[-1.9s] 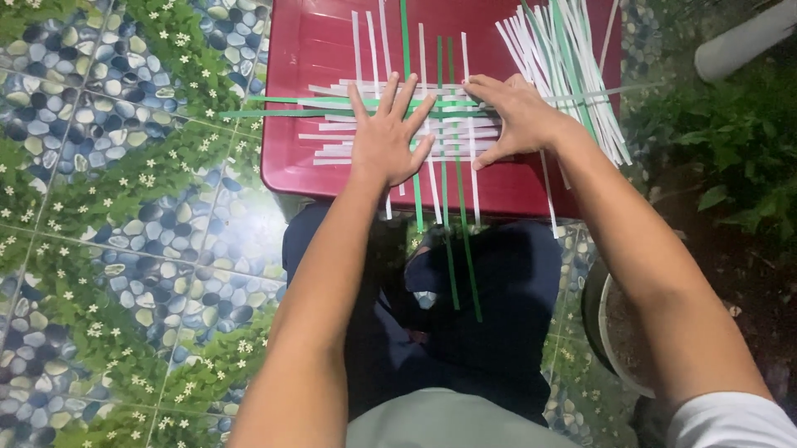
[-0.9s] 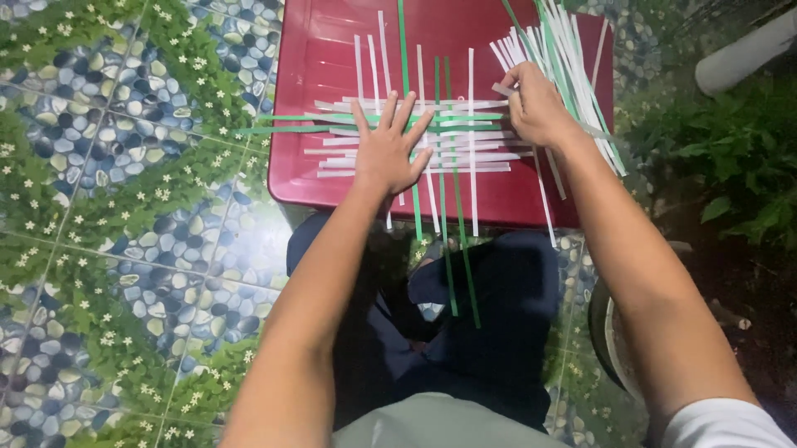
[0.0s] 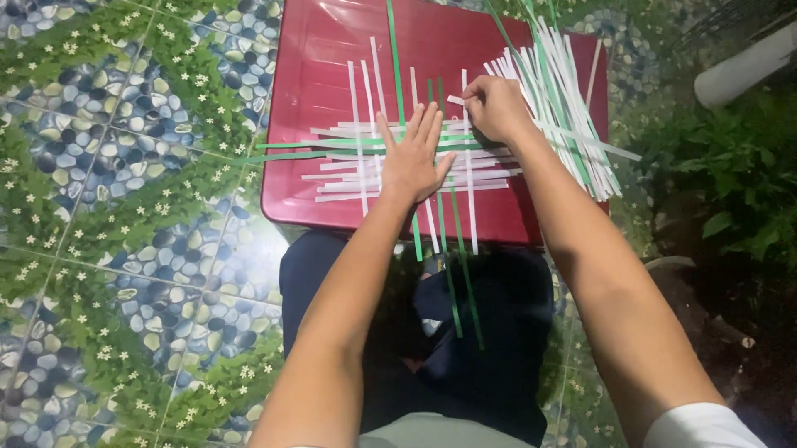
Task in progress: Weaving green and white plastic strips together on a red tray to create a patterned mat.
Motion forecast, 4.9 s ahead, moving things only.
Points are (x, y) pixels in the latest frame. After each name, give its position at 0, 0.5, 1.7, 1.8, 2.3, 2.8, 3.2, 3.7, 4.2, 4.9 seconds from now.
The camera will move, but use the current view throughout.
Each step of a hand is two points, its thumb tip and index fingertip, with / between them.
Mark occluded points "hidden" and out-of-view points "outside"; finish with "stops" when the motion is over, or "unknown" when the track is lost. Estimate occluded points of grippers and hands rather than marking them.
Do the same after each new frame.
white plastic strip: (543, 127) (529, 129) (526, 103) (525, 103) (528, 114) (525, 120) (524, 117) (545, 105) (563, 161) (531, 121)
right hand: (472, 96)/(464, 100) (464, 104)/(453, 108) (460, 103)/(452, 107) (462, 105)/(456, 97) (476, 110)/(473, 111) (485, 109)/(478, 110) (482, 106)/(472, 107) (517, 90)/(509, 82) (527, 127)/(516, 122) (488, 108)/(479, 111)

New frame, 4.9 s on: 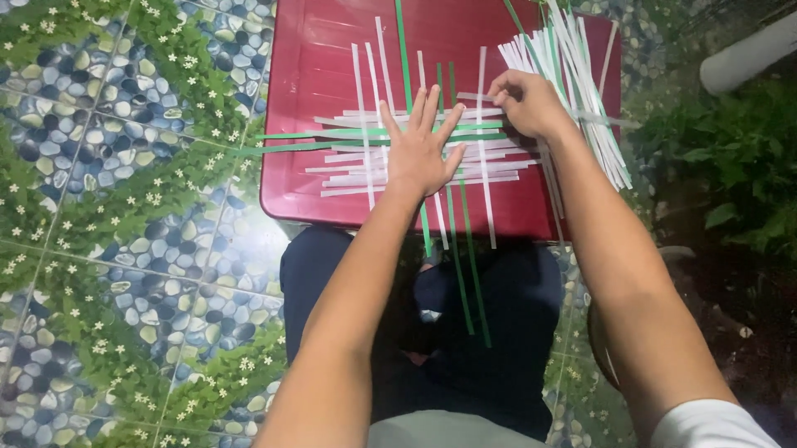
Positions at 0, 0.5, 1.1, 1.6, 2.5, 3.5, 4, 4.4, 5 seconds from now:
white plastic strip: (548, 111) (550, 99) (572, 85) (570, 89) (534, 106) (528, 105) (522, 101) (520, 94) (511, 93)
left hand: (468, 144)/(463, 102) (467, 143)/(464, 101) (467, 143)/(463, 101) (467, 143)/(464, 101) (467, 140)/(437, 90) (465, 142)/(438, 91) (466, 141)/(438, 90) (460, 137)/(422, 86) (453, 128)/(409, 90)
right hand: (500, 96)/(490, 99) (492, 95)/(489, 93) (517, 80)/(511, 80) (505, 95)/(497, 94) (485, 94)/(476, 94) (485, 92)/(474, 90) (471, 92)/(458, 92) (468, 87)/(458, 88) (459, 87)/(450, 86)

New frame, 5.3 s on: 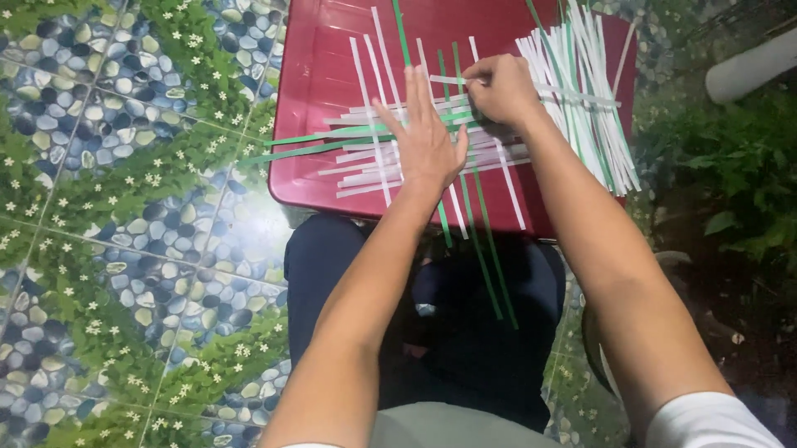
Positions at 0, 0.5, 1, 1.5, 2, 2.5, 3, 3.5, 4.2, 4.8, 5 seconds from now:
white plastic strip: (528, 88) (520, 92) (513, 96) (504, 92) (504, 92) (504, 92) (505, 78) (511, 72) (504, 66) (511, 72) (512, 73)
left hand: (465, 124)/(421, 126) (465, 125)/(418, 83) (463, 123)/(418, 84) (463, 122)/(416, 81) (461, 122)/(415, 84) (463, 124)/(416, 85) (463, 124)/(415, 83) (463, 122)/(415, 83) (463, 123)/(417, 82) (472, 103)/(415, 71) (448, 136)/(413, 94)
right hand: (475, 81)/(465, 80) (469, 78)/(465, 74) (478, 78)/(464, 71) (433, 67)/(410, 18) (431, 65)/(405, 34) (428, 59)/(408, 34) (428, 57)/(434, 37) (451, 70)/(448, 68) (453, 76)/(450, 67) (457, 80)/(455, 73) (454, 79)/(457, 73)

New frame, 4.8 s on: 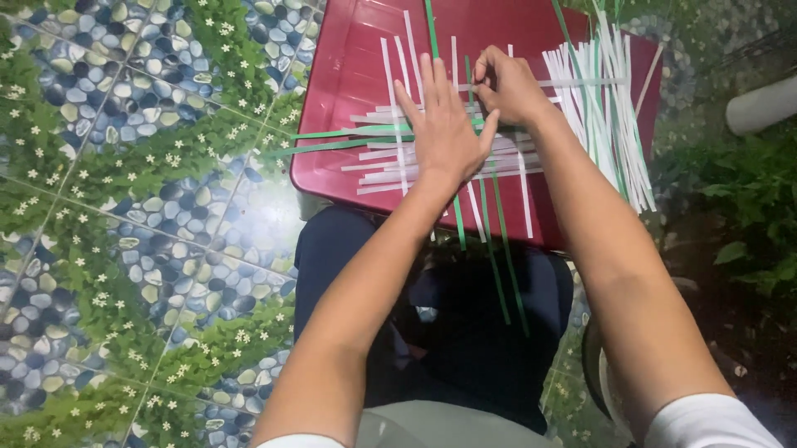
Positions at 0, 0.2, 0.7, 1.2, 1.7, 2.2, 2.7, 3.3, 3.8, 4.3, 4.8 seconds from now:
white plastic strip: (538, 83) (539, 84) (531, 88) (522, 87) (521, 86) (519, 87) (519, 87) (519, 87) (527, 86) (514, 89) (512, 93)
left hand: (497, 110)/(444, 74) (469, 141)/(439, 97) (467, 142)/(437, 97) (462, 142)/(433, 96) stops
right hand: (483, 87)/(482, 80) (480, 86)/(484, 80) (470, 86)/(483, 80) (472, 90)/(474, 76) (512, 88)/(501, 83) (511, 153)/(510, 140) (503, 199)/(507, 187) (496, 202)/(502, 189) (548, 96)/(545, 71) (524, 89)/(512, 87) (498, 84)/(492, 70)

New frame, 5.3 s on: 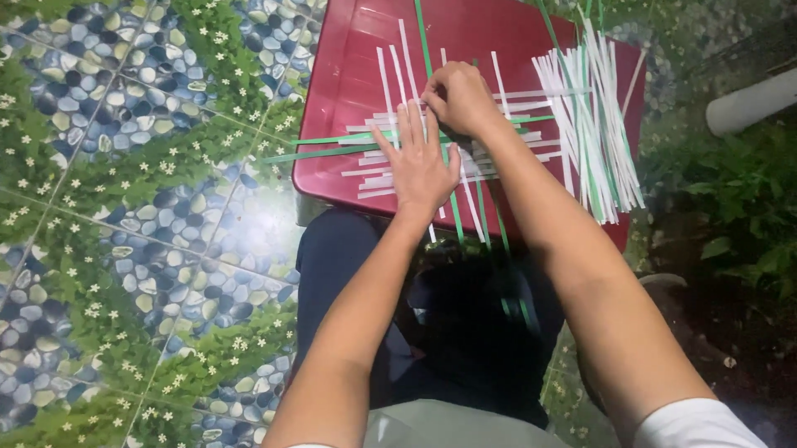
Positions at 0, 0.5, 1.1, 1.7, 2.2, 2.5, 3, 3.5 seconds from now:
white plastic strip: (506, 96) (505, 96) (505, 101) (505, 100) (504, 96) (502, 93) (493, 90) (488, 89)
left hand: (454, 145)/(429, 108) (454, 145)/(429, 108) (453, 144)/(429, 106) (454, 143)/(428, 107) (453, 144)/(429, 106) (452, 143)/(406, 102) (450, 143)/(401, 103) (451, 143)/(402, 108)
right hand: (426, 93)/(431, 98) (430, 91)/(436, 98) (435, 78)/(434, 82) (424, 85)/(429, 91) (426, 96)/(424, 83) (422, 95)/(425, 94) stops

